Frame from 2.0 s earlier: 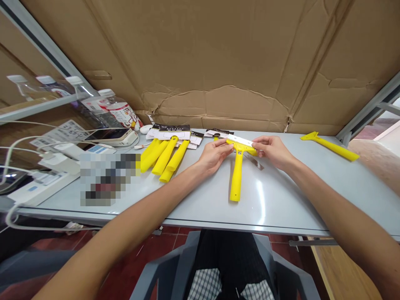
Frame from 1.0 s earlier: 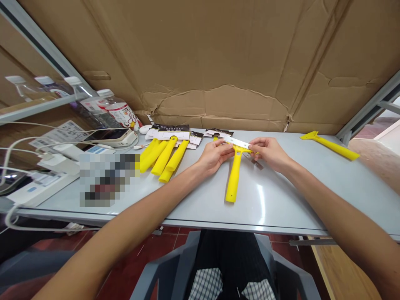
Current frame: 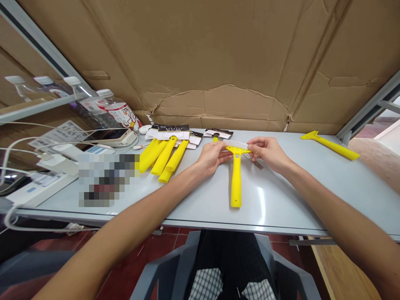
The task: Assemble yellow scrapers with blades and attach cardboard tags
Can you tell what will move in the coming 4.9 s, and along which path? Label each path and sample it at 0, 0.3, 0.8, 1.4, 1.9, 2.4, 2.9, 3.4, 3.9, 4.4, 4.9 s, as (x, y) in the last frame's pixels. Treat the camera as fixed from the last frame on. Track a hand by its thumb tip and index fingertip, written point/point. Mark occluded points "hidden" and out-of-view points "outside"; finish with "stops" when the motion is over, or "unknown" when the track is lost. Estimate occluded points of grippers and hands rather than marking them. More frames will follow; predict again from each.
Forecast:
yellow scraper handle: (236, 177) (238, 177) (241, 178) (246, 178) (245, 178) (250, 177) (245, 172) (243, 170) (243, 170) (244, 171) (246, 174)
yellow blade clamp plate: (252, 152) (252, 152) (252, 152) (252, 152) (252, 152) (252, 152) (252, 152) (252, 151) (254, 149) (258, 134) (245, 140)
left hand: (230, 145)/(229, 145) (229, 146)/(229, 146) (230, 144)/(231, 146) (232, 146)/(222, 138) (231, 146)/(222, 139) (231, 147)/(233, 149) (227, 145)/(228, 146) (225, 143)/(226, 145) (226, 143)/(226, 145) (226, 143)/(228, 145) (228, 145)/(230, 147)
right hand: (245, 146)/(248, 146) (246, 145)/(248, 146) (246, 147)/(249, 145) (249, 146)/(249, 143) (248, 147)/(250, 145) (251, 145)/(251, 143) (260, 139)/(259, 142) (258, 153)/(257, 153) (260, 154)/(259, 150) (260, 144)/(262, 138) (249, 145)/(253, 144)

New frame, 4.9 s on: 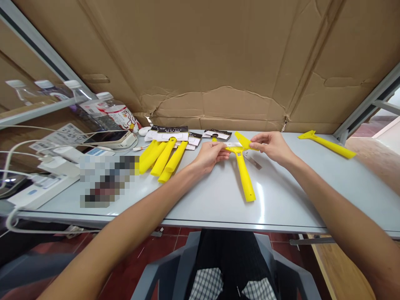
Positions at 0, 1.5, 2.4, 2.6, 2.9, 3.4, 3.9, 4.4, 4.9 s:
yellow blade clamp plate: (242, 140) (238, 148) stops
left hand: (227, 146)/(228, 147) (231, 149)/(236, 150) (230, 144)/(236, 147) stops

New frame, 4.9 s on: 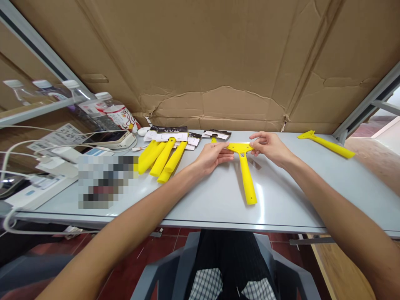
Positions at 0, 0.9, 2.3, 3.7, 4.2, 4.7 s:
left hand: (230, 143)/(233, 147) (227, 145)/(229, 148) (229, 146)/(230, 149) (228, 155)/(231, 153) (225, 154)/(226, 157) (223, 154)/(225, 157)
right hand: (248, 144)/(249, 140) (251, 145)/(249, 140) (246, 147)/(246, 150) stops

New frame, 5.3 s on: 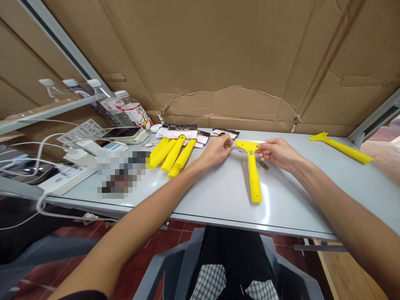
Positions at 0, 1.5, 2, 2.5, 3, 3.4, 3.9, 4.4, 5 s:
yellow scraper handle: (254, 173) (252, 174) (253, 174) (251, 172) (252, 170) (251, 170) (244, 169) (232, 161) (229, 159)
left hand: (229, 150)/(231, 149) (233, 145)/(240, 144) (231, 146)/(240, 145) (230, 147)/(239, 145) (227, 155)/(232, 153) (229, 146)/(234, 143) (249, 159)/(244, 141) (241, 155)/(243, 136) (238, 155)/(241, 140)
right hand: (257, 146)/(256, 148) (255, 147)/(255, 149) (254, 146)/(255, 148) (256, 146)/(257, 148) (257, 145)/(258, 147) (257, 145)/(257, 146) (256, 144)/(259, 146) (251, 148)/(257, 150) (250, 140)/(251, 146)

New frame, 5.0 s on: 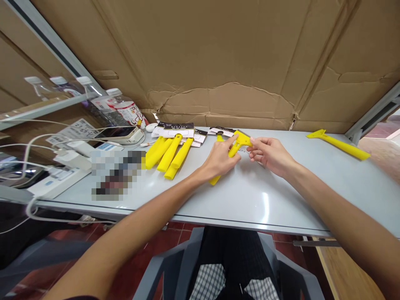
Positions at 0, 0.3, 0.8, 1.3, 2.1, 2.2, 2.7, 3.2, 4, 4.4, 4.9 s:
yellow scraper handle: (228, 158) (223, 157) (220, 154) (220, 155) (224, 160) stops
metal scraper blade: (244, 133) (240, 124) (237, 120) (237, 122) (242, 129) stops
yellow blade clamp plate: (242, 138) (237, 129) (235, 126) (235, 128) (240, 135) stops
left hand: (236, 154)/(240, 139) (238, 147)/(238, 139) (235, 143)/(229, 139) (233, 145)/(229, 139) (238, 153)/(241, 145) stops
right hand: (249, 138)/(250, 145) (254, 142)/(251, 144) (246, 155)/(237, 154) (252, 145)/(245, 147) (251, 143)/(250, 143) (251, 144)/(250, 143) (251, 144)/(251, 137) (253, 143)/(250, 136) (254, 143)/(248, 138) stops

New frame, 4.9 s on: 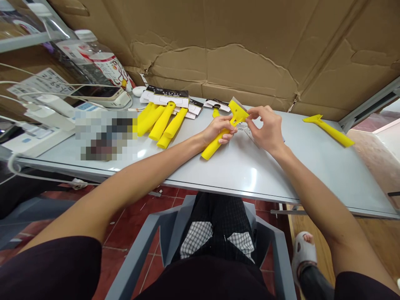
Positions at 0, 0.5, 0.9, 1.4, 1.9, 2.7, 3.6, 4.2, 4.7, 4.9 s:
small screwdriver: (283, 136) (283, 136) (283, 136) hidden hidden hidden (277, 120) (271, 117) (263, 121) (263, 122)
left hand: (235, 129)/(239, 123) (234, 129)/(237, 121) (236, 128)/(236, 122) (233, 126)/(232, 121) (234, 126)/(232, 120) (232, 123)/(231, 118) (232, 123)/(228, 119) stops
right hand: (251, 120)/(246, 117) (250, 120)/(247, 120) (251, 119)/(246, 121) (252, 120)/(246, 120) (250, 120)/(245, 119) (262, 115)/(258, 113) (276, 124)/(271, 119) (268, 123)/(262, 118) (264, 126)/(258, 122) (264, 127)/(258, 123)

